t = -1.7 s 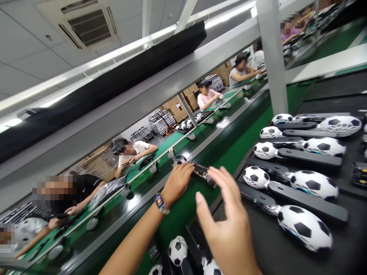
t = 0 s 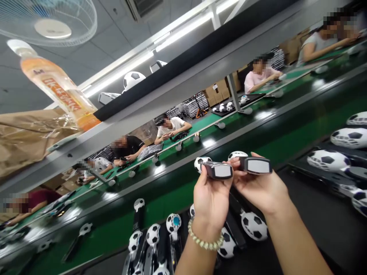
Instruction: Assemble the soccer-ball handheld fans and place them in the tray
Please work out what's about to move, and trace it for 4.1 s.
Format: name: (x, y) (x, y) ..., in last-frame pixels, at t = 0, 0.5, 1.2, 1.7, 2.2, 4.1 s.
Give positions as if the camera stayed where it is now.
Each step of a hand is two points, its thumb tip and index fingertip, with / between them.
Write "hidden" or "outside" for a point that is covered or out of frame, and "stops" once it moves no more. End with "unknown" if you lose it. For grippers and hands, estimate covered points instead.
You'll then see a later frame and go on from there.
soccer-ball handheld fan: (250, 163) (245, 166) (239, 162) (225, 174) (219, 170) hidden
soccer-ball handheld fan: (213, 169) (211, 173) (207, 175) (187, 197) (184, 193) (185, 188)
left hand: (204, 165)/(214, 163) (198, 172)/(207, 168) (195, 175)/(203, 169) (174, 189)/(186, 195) (162, 204)/(173, 197) (165, 188)/(168, 190)
right hand: (248, 157)/(240, 155) (244, 158)/(235, 158) (240, 159)/(232, 157) (223, 164)/(215, 165) (211, 175)/(214, 172) unknown

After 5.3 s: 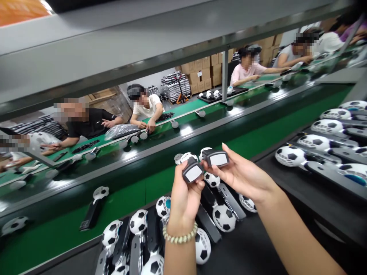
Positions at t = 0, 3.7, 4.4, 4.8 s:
soccer-ball handheld fan: (179, 160) (227, 157) (220, 152) (214, 157)
soccer-ball handheld fan: (95, 207) (157, 181) (188, 168) (172, 172)
left hand: (187, 162)/(195, 160) (166, 167)/(165, 167) (168, 165)/(179, 155) (168, 165)/(177, 161)
right hand: (220, 146)/(210, 152) (229, 140)/(216, 136) (224, 144)/(204, 146) (216, 149)/(198, 148)

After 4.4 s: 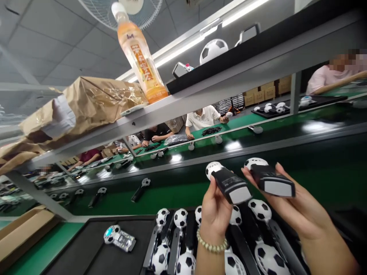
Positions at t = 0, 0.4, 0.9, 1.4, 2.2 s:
soccer-ball handheld fan: (268, 178) (258, 182) (256, 179) (257, 186) (260, 189)
soccer-ball handheld fan: (228, 183) (225, 182) (227, 181) (226, 187) (226, 190)
left hand: (212, 176)/(222, 171) (211, 176)/(220, 175) (214, 175)/(223, 171) (217, 175)/(229, 173) (216, 177)/(233, 172)
right hand: (274, 172)/(248, 168) (263, 174)/(241, 169) (262, 171)/(241, 168) (253, 172)/(239, 169) (267, 173)/(243, 169)

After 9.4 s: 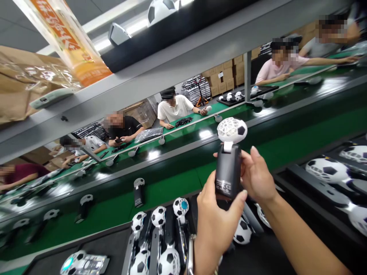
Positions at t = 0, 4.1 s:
left hand: (241, 191)/(223, 170) (250, 201)/(232, 175)

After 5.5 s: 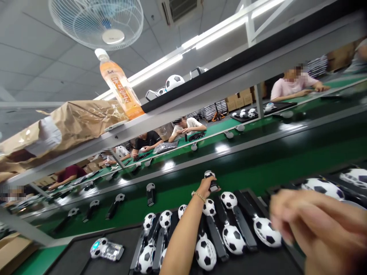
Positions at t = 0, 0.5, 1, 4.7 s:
soccer-ball handheld fan: (212, 182) (224, 197) (212, 191) hidden
left hand: (218, 174)/(218, 175) (221, 193)/(225, 185) (199, 182)/(210, 181) unknown
right hand: (287, 200)/(269, 214) (213, 173)/(211, 174) (207, 175)/(208, 180) unknown

